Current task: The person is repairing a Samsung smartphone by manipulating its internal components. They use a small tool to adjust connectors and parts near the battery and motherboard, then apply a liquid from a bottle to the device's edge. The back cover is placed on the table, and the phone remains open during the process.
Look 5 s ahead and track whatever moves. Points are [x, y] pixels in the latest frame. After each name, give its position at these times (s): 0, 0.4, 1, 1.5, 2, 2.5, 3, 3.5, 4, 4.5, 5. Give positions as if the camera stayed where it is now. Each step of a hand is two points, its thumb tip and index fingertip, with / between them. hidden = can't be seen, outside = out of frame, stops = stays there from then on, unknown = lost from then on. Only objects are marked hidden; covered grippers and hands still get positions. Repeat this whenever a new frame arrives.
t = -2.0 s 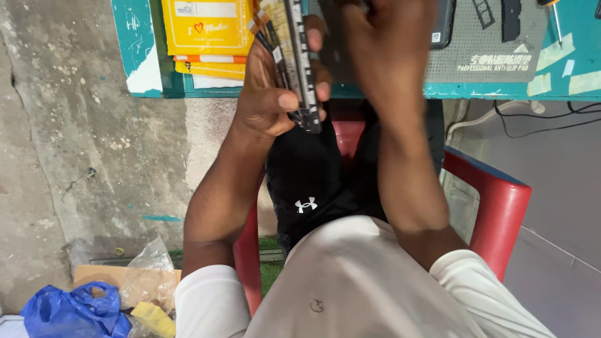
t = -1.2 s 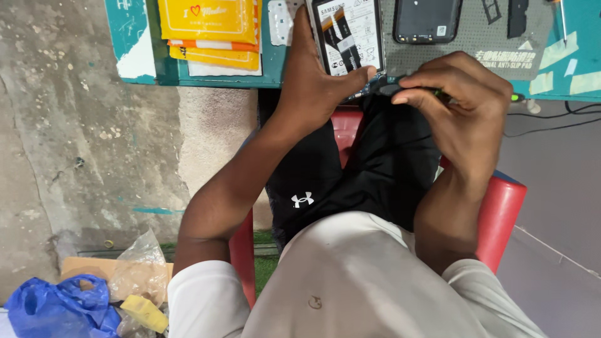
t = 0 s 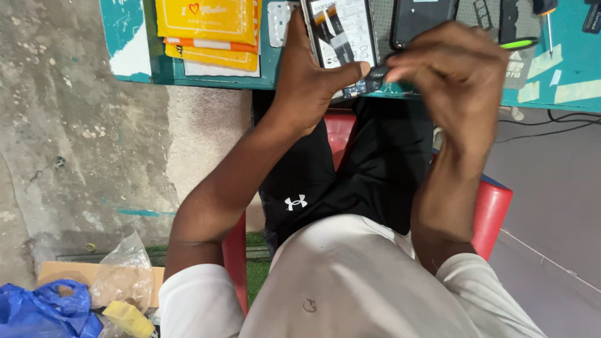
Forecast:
small black brush with green handle: [453, 58] [451, 58] [450, 64] [450, 59] [467, 49] [479, 67] [445, 72] [405, 77] [401, 78] [447, 43] [442, 35]
left hand: [365, 67]/[336, 10] [364, 65]/[338, 8] [367, 66]/[341, 8] [365, 67]/[339, 9] [364, 65]/[337, 7] [368, 66]/[336, 3] [381, 77]/[336, 0] [372, 67]/outside [370, 67]/[332, 3] [368, 69]/[333, 2] [365, 68]/[334, 0]
right hand: [390, 65]/[394, 55] [394, 62]/[395, 56] [396, 66]/[396, 56] [391, 70]/[394, 59] [391, 69]/[398, 57] [434, 72]/[445, 55] [434, 74]/[439, 63] [393, 80]/[405, 64] [396, 79]/[398, 64] [406, 71]/[386, 71] [390, 64]/[381, 61]

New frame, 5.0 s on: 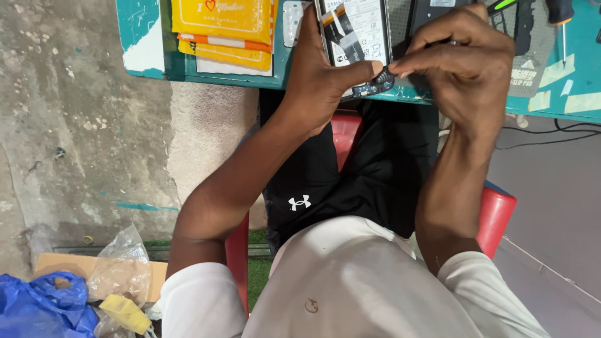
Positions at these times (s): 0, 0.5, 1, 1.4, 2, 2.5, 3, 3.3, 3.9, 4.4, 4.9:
opened Samsung smartphone: [354, 28] [352, 29] [350, 27] [352, 25] [354, 28] [348, 1] [343, 8] [348, 13] stops
small black brush with green handle: [454, 38] [448, 38] [448, 38] [483, 26] [466, 64] [474, 47] [470, 48] [469, 51] [467, 53] [463, 52] [461, 56]
right hand: [401, 65]/[392, 62] [409, 64]/[397, 65] [398, 60]/[385, 63] [446, 43]/[445, 38] [408, 70]/[404, 63] [421, 68]/[403, 52] [418, 72]/[398, 58] [418, 75]/[398, 61] [418, 73]/[397, 62] [418, 71]/[398, 60] [414, 76]/[398, 66]

